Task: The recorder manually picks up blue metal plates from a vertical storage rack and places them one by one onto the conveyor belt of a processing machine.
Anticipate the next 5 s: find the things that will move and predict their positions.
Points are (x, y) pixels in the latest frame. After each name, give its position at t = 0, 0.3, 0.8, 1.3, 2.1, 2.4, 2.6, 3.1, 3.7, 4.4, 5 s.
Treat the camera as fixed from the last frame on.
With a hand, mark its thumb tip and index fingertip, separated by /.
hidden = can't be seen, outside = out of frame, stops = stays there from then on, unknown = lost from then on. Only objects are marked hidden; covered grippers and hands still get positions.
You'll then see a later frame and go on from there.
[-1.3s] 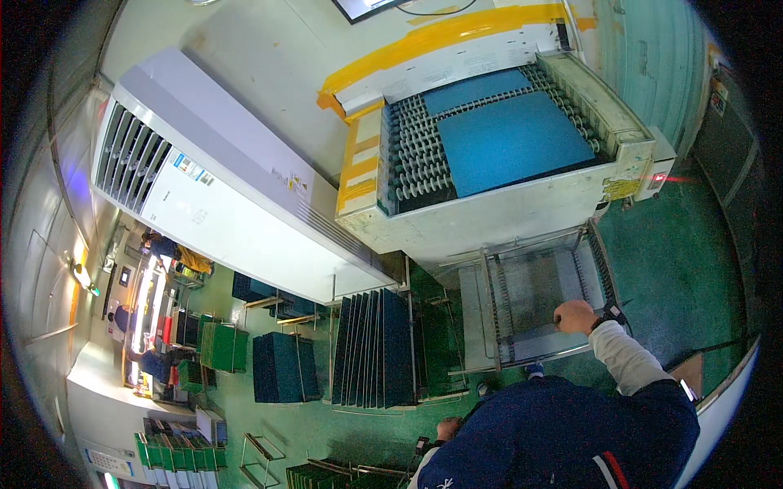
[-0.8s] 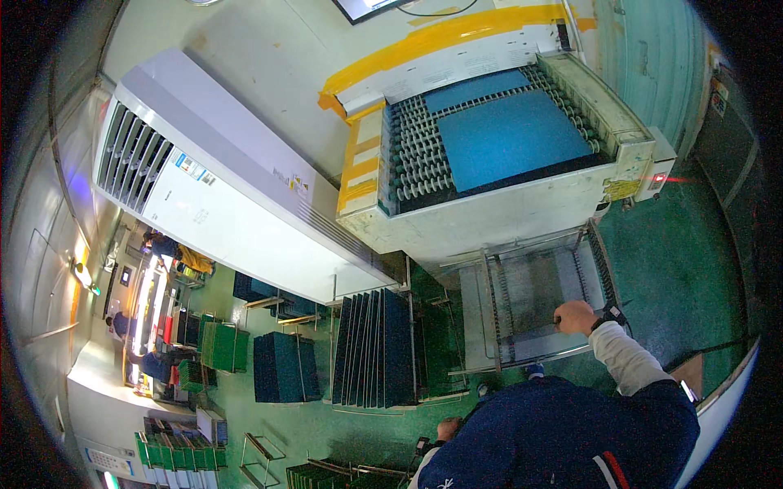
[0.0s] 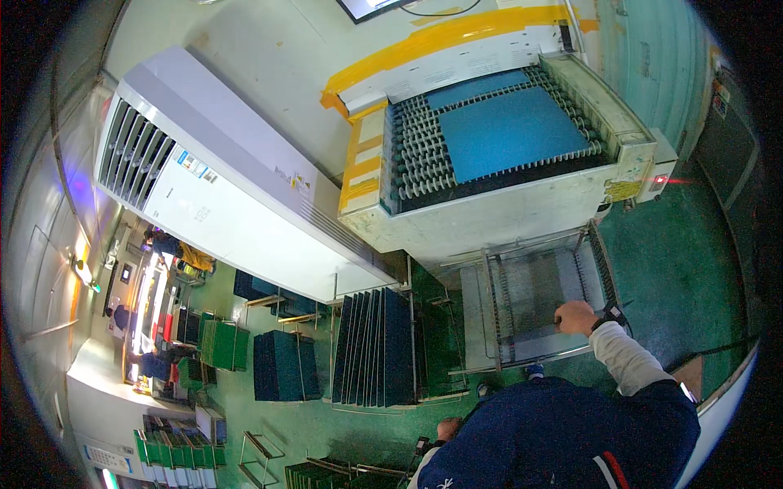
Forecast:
blue metal plate: hidden hidden hidden hidden hidden hidden hidden hidden (546, 275) (541, 190) (519, 186)
right hand: (559, 330)/(560, 322) (558, 331)/(560, 322) (560, 330)/(560, 321) (559, 329)/(560, 322) (559, 330)/(560, 321) (559, 329)/(559, 321) (560, 330)/(560, 321) (562, 333)/(564, 330) (591, 267)/(594, 262) (569, 222)/(568, 221) (546, 220)/(547, 226)

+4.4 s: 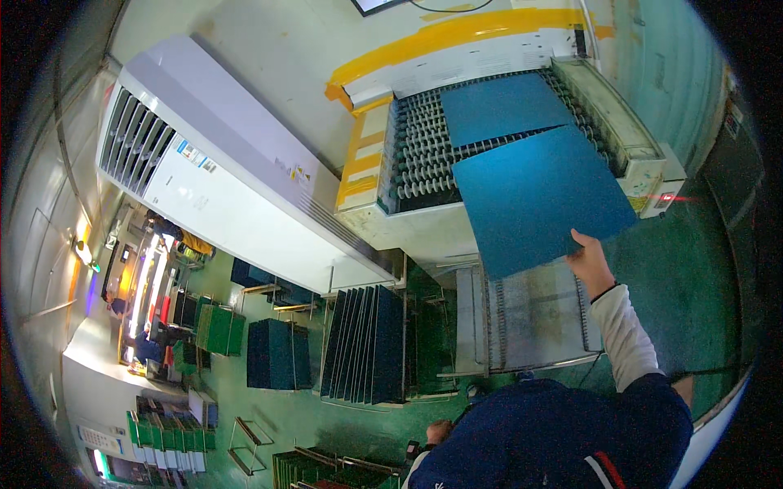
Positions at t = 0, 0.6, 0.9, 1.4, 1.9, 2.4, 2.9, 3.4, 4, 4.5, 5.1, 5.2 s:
blue metal plate: (542, 198) (520, 192) (521, 191) (518, 186) (519, 183) (520, 177) (521, 174) stops
left hand: (448, 424)/(446, 427) (448, 424)/(446, 424) (448, 426)/(445, 427) (451, 426)/(447, 425) (450, 429)/(447, 427) (448, 424)/(446, 428) (449, 423)/(449, 427) (450, 424)/(447, 425) (504, 380)/(499, 385) (528, 378)/(520, 386) (528, 382)/(530, 394) (528, 383)/(530, 394)
right hand: (568, 235)/(567, 233) (545, 230)/(545, 236) (541, 227)/(542, 233) (540, 223)/(541, 227) (540, 218)/(541, 224) (539, 211)/(540, 217) (538, 206)/(538, 212) (536, 204)/(537, 208) (527, 252)/(528, 258) (513, 254)/(519, 254) stops

